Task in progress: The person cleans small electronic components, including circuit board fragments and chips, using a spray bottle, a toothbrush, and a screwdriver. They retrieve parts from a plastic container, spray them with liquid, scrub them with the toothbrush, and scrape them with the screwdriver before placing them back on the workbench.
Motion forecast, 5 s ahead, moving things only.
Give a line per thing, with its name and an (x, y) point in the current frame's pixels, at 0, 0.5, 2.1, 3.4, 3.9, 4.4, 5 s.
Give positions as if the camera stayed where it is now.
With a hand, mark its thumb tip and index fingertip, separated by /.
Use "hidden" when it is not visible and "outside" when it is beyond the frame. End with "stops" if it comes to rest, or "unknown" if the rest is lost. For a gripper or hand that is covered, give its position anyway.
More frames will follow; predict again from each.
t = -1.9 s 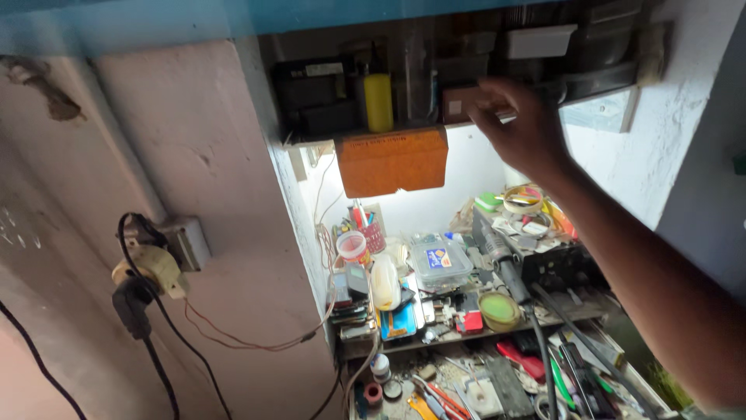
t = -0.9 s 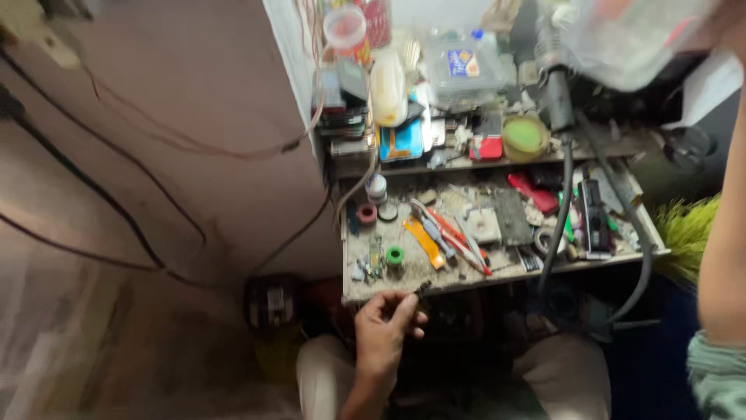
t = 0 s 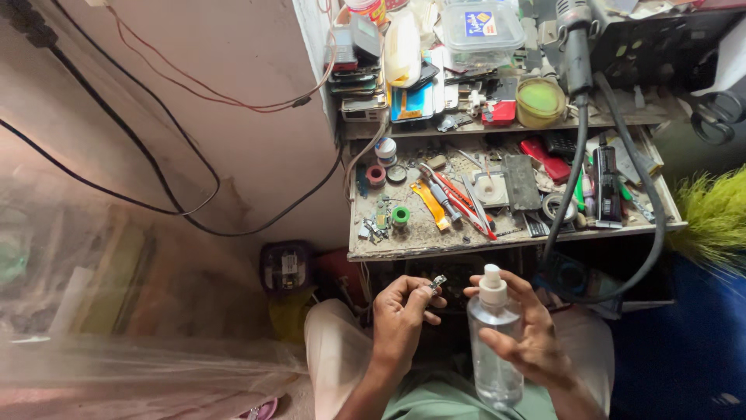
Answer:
clear spray bottle: (495, 343) (476, 335) (467, 341) hidden hidden hidden hidden
small circuit board: (437, 283) (436, 284) (429, 285) hidden (400, 257) (408, 247) (402, 242)
red and white toothbrush: (458, 202) (458, 202) (458, 202) (458, 202) (458, 202) (445, 183) (455, 213)
right hand: (483, 333)/(493, 271) (447, 333)/(452, 265) (441, 342)/(438, 271) outside outside (455, 192)/(462, 188) (466, 221)/(467, 211)

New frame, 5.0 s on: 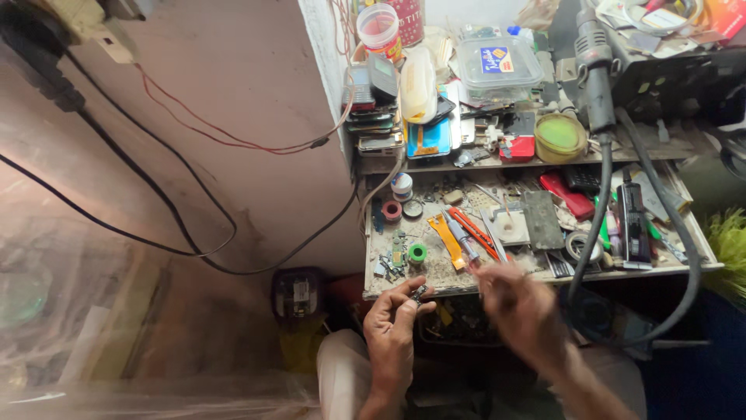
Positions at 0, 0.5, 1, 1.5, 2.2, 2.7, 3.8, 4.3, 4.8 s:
small circuit board: (417, 293) (425, 301) (435, 302) (441, 303) (435, 320) (439, 306) (446, 329) (448, 328) (450, 322)
red and white toothbrush: (473, 262) (469, 313) (472, 330) (482, 314) (471, 339) (510, 306) (493, 326) (489, 348) (486, 335)
left hand: (410, 300)/(417, 307) (419, 310)/(426, 312) (436, 318)/(429, 310) (436, 324)/(411, 274) (433, 322)/(413, 273) (433, 322)/(412, 273) (456, 343)/(415, 264) (453, 347)/(415, 267) (446, 334)/(429, 279)
right hand: (486, 276)/(487, 266) (480, 341)/(474, 321) (491, 351)/(484, 327) (499, 351)/(492, 332) (494, 355)/(488, 335) (514, 345)/(510, 326) (521, 348)/(504, 328) (523, 357)/(506, 334) (498, 365)/(491, 341)

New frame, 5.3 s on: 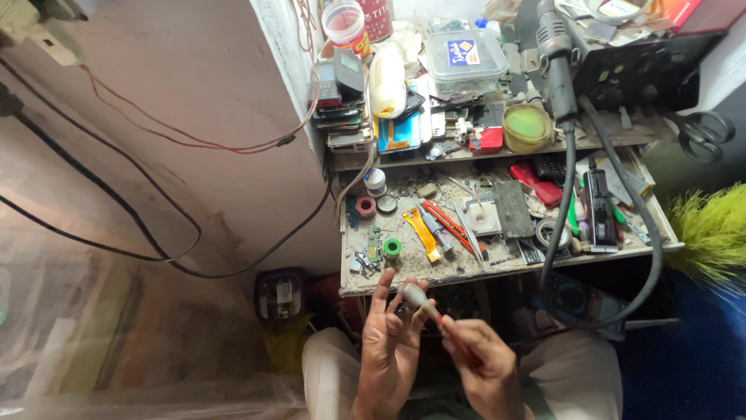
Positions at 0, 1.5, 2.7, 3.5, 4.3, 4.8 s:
small circuit board: (408, 308) (408, 312) hidden (419, 251) stops
red and white toothbrush: (441, 321) (458, 312) (512, 267) (513, 241) (513, 236) (509, 236)
left hand: (387, 319)/(391, 271) (386, 320)/(397, 289) (408, 289)/(413, 263) (421, 268)/(415, 257) (425, 263)/(414, 259) (424, 263)/(415, 258)
right hand: (444, 350)/(440, 330) (448, 337)/(450, 310) (490, 294)/(491, 273) (522, 272)/(522, 253) stops

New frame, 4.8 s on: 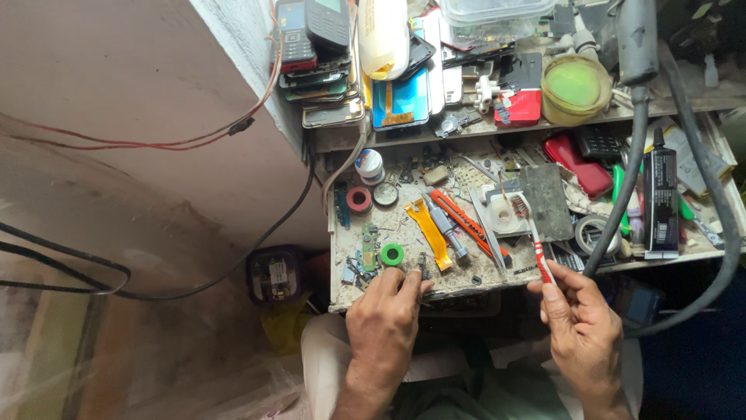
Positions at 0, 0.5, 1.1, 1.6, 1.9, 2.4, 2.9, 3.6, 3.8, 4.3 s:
small circuit board: (422, 266) (422, 266) (423, 266) (423, 266) (423, 267) (422, 266) (423, 267) (422, 281) (418, 294) (422, 301)
red and white toothbrush: (537, 246) (538, 247) (538, 248) (538, 248) (540, 249) (541, 249) (541, 249) (511, 218) (504, 222) (507, 235)
left hand: (429, 285)/(417, 278) (429, 283)/(415, 283) (428, 284)/(415, 279) (428, 284)/(415, 279) (428, 285)/(415, 280) (428, 285)/(415, 279) (428, 286)/(415, 283) (410, 295)/(407, 293) (406, 301)/(409, 309) (409, 310)/(413, 322)
right hand: (547, 288)/(548, 265) (546, 290)/(547, 267) (546, 291)/(547, 268) (547, 292)/(548, 269) (548, 291)/(548, 268) (549, 292)/(550, 269) (550, 292)/(551, 268) (518, 254)/(522, 230) (510, 252)/(518, 230) (480, 295)/(481, 270)

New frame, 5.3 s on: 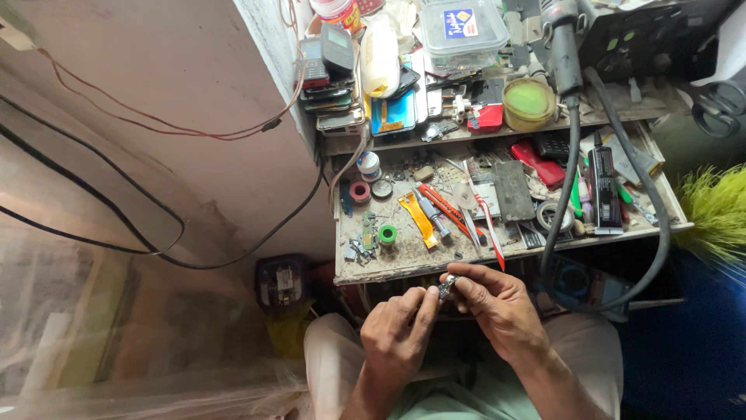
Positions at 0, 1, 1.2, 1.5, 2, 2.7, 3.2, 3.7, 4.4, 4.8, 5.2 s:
small circuit board: (446, 286) (451, 296) (451, 296) (453, 296) (505, 282) (542, 222) (575, 169) hidden hidden hidden hidden
clear box lid with blue label: (460, 24) (460, 24) (460, 24) (460, 24) (460, 24) outside outside outside outside (456, 41) (456, 41)
white plastic tub of circuit board scraps: (452, 294) (452, 294) (452, 294) (452, 294) (452, 294) (452, 294) (452, 294) (452, 294) (452, 294) (443, 304) (441, 310)
left hand: (428, 310)/(433, 286) (457, 318)/(449, 301) (456, 317)/(449, 301) (454, 321)/(451, 303) (472, 286)/(469, 273) (520, 9)/(511, 11) outside outside (429, 273)/(426, 252) outside/(345, 404) (347, 409)/(345, 395)
right hand: (463, 286)/(450, 270) (462, 287)/(444, 277) (462, 287)/(445, 278) (465, 287)/(448, 276) (525, 293)/(512, 277) (552, 291)/(544, 282) (580, 173)/(578, 160) outside (485, 345)/(482, 336) (457, 310)/(460, 316) (474, 314)/(475, 329)

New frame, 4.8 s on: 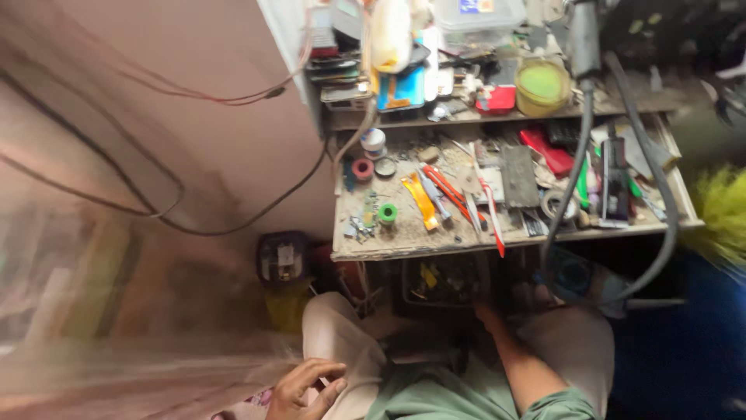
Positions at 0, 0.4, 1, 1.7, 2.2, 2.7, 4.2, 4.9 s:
white plastic tub of circuit board scraps: (443, 281) (435, 295) outside outside (479, 413) (458, 377) (465, 351) (471, 359)
left hand: (344, 383)/(343, 367) (345, 371)/(344, 359) (414, 390)/(399, 344) (407, 407)/(392, 359) (393, 407)/(375, 362) (389, 387)/(375, 347) (404, 369)/(389, 329) (447, 376)/(450, 353)
right hand: (456, 289)/(459, 295) (473, 293)/(473, 308) outside/(561, 415) (562, 419)/(555, 403) (545, 411)/(540, 394) (536, 396)/(531, 378) (482, 376)/(487, 365) (499, 363)/(510, 358)

